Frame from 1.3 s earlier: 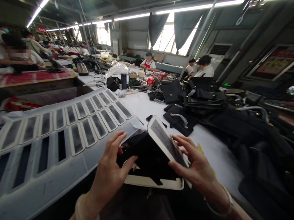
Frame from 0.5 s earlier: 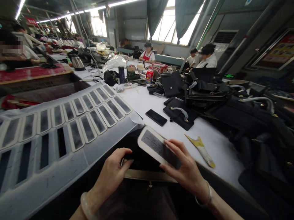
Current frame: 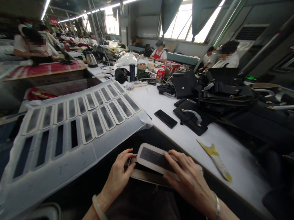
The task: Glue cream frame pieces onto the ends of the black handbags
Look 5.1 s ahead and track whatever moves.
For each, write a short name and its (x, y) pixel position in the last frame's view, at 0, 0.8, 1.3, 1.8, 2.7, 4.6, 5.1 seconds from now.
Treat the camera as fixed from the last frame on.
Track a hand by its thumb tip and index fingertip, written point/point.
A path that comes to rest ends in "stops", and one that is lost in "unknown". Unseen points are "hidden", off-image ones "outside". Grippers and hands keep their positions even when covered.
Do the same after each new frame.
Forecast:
cream-edged oblong panel with dark center: (166, 163) (158, 170) (159, 172) (157, 170) (162, 168) (165, 170) (167, 169)
black handbag with wrapped handle: (147, 174) (147, 185) (145, 187) (147, 158) (155, 158) hidden (156, 160)
left hand: (133, 162)/(135, 158) (128, 157)/(138, 157) (128, 157)/(137, 155) (128, 160)/(135, 156) (127, 159)/(134, 155) (164, 172)/(176, 166) (179, 197)/(192, 184)
right hand: (170, 172)/(165, 155) (161, 180)/(152, 164) (153, 168)/(150, 167) (144, 172)/(137, 165) (142, 169)/(137, 161) unknown

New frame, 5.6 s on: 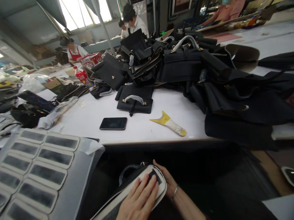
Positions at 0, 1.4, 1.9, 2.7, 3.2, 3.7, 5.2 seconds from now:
cream-edged oblong panel with dark center: (129, 200) (126, 208) (119, 219) (120, 214) (121, 212) (132, 209) (129, 208)
black handbag with wrapped handle: (125, 185) (121, 186) (119, 192) (115, 196) (112, 199) (113, 193) (115, 195)
left hand: (147, 200)/(159, 187) (149, 214)/(159, 190) outside/(154, 191) (144, 199)/(156, 190) (143, 189)/(155, 185) (147, 169)/(154, 171) (151, 169)/(160, 172)

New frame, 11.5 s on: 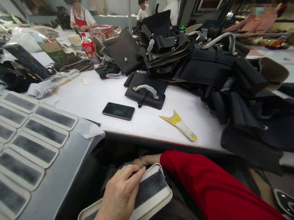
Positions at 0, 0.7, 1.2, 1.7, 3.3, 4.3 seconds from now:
cream-edged oblong panel with dark center: (129, 199) (130, 196) (126, 206) (125, 208) (130, 205) (124, 212)
black handbag with wrapped handle: (117, 174) (123, 174) (114, 186) (111, 189) (126, 190) (115, 192)
left hand: (137, 179)/(147, 169) (141, 187)/(147, 174) (144, 190)/(150, 174) (145, 201)/(149, 186) (117, 178)/(120, 181) (102, 205)/(104, 206)

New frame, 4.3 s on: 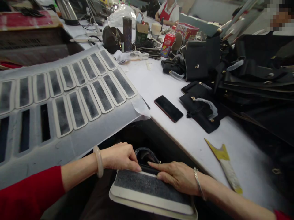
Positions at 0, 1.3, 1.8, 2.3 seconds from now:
black handbag with wrapped handle: (148, 169) (156, 173) (154, 170) (152, 172)
left hand: (139, 170)/(137, 172) (186, 213)/(179, 216) (182, 201)/(174, 209) (180, 202)/(177, 211)

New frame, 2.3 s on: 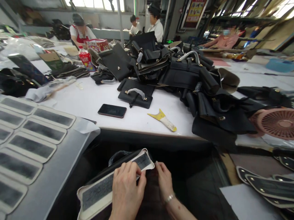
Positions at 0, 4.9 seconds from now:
cream-edged oblong panel with dark center: (115, 182) (132, 167)
black handbag with wrapped handle: (108, 171) (124, 161)
left hand: (140, 170)/(139, 178) (150, 159)/(152, 162)
right hand: (157, 161)/(155, 166) (155, 146)/(154, 148)

